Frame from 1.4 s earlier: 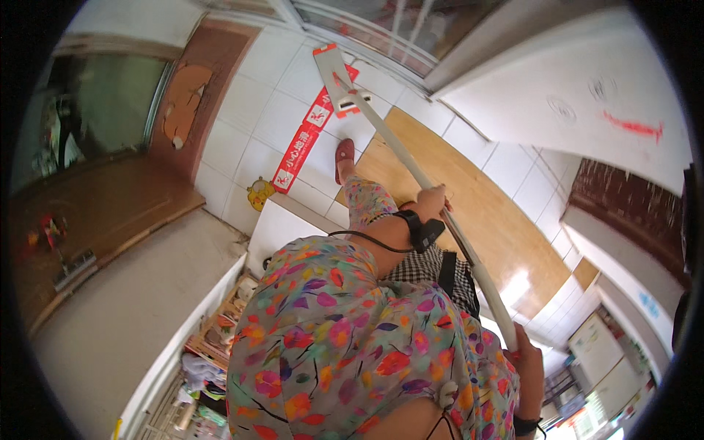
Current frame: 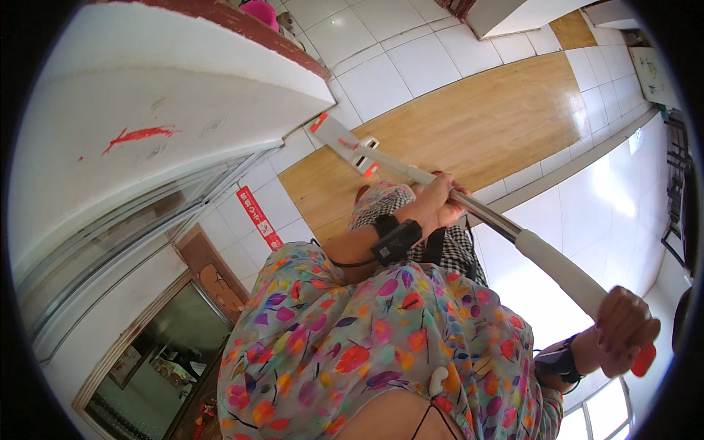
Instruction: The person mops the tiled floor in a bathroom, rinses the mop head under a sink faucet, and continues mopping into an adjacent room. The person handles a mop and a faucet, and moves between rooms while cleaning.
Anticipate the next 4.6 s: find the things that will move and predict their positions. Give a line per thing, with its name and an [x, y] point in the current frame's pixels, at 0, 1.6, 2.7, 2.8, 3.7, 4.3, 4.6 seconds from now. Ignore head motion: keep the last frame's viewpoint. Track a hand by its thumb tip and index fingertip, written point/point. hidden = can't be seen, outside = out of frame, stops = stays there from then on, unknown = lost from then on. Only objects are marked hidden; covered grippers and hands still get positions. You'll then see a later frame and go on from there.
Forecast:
white flat mop with orange clips: [427, 179] [577, 100] [557, 119] [560, 120] [636, 86] hidden hidden
left hand: [450, 176]/[448, 183] [580, 119]/[579, 126] [498, 125]/[497, 130] [503, 123]/[502, 128] [628, 118]/[625, 121] [633, 83]/[635, 89] [656, 87]/[656, 91]
right hand: [615, 360]/[621, 352] [676, 267]/[674, 278] unknown

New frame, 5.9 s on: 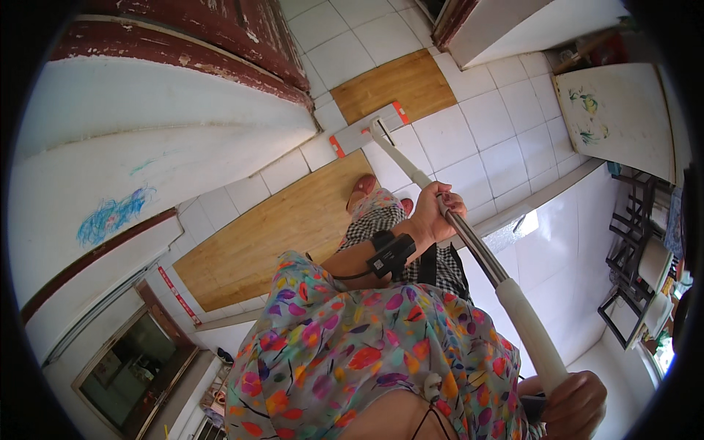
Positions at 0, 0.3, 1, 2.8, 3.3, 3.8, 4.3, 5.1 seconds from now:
white flat mop with orange clips: [425, 183] [441, 196] [390, 122] outside outside outside outside hidden
left hand: [450, 186]/[440, 197] [477, 222]/[476, 228] [414, 143]/[412, 146] outside outside outside unknown
right hand: outside/[555, 439] [569, 391]/[573, 380] [452, 323]/[477, 313] outside outside unknown

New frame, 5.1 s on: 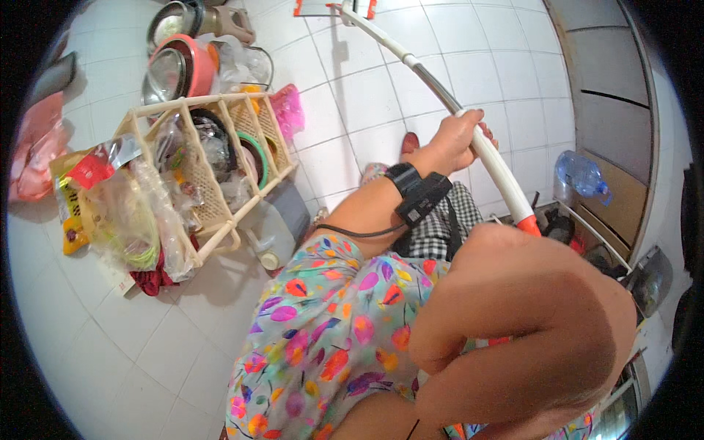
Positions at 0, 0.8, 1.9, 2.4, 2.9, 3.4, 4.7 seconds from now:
white flat mop with orange clips: [420, 70] [451, 68] [409, 37] [370, 17] [390, 28] [413, 39] [417, 43]
small bright pink plastic bag: [287, 112] [287, 112] [282, 100] [285, 83] [257, 99] [248, 103] [243, 112]
left hand: [480, 112]/[478, 119] [296, 119]/[288, 119] [280, 119]/[279, 118] [292, 99]/[296, 94] [252, 117]/[254, 117] [238, 121]/[242, 117] [252, 141]/[258, 140]
right hand: [481, 405]/[437, 360] [559, 246]/[569, 241] [430, 132]/[442, 127] [439, 94]/[446, 84] [519, 116]/[526, 104] [544, 162]/[555, 153] [527, 187]/[542, 177]

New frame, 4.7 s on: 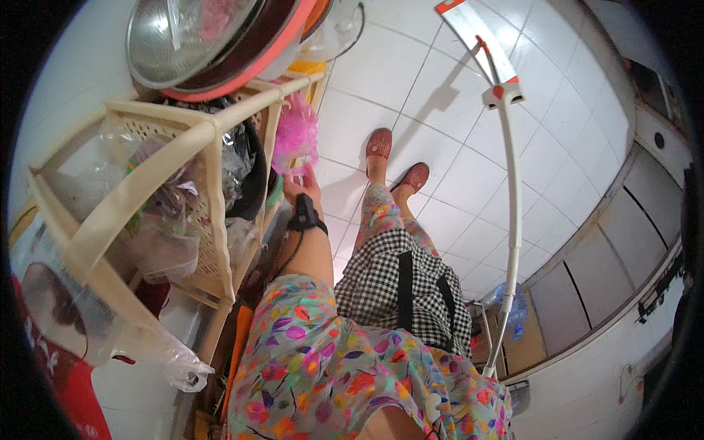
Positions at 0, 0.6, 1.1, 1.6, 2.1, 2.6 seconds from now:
white flat mop with orange clips: [514, 187] [536, 226] [509, 249] [501, 239] [483, 209] [528, 139]
left hand: [286, 168]/[292, 163] [542, 268]/[533, 271] [516, 284]/[511, 290] [507, 269]/[502, 275] [497, 273]/[494, 277] [527, 180]/[526, 183]
right hand: [483, 386]/[494, 376] [488, 426]/[510, 410] [502, 439]/[521, 419] outside/[509, 420] [464, 424]/[479, 408] [487, 414]/[521, 382]

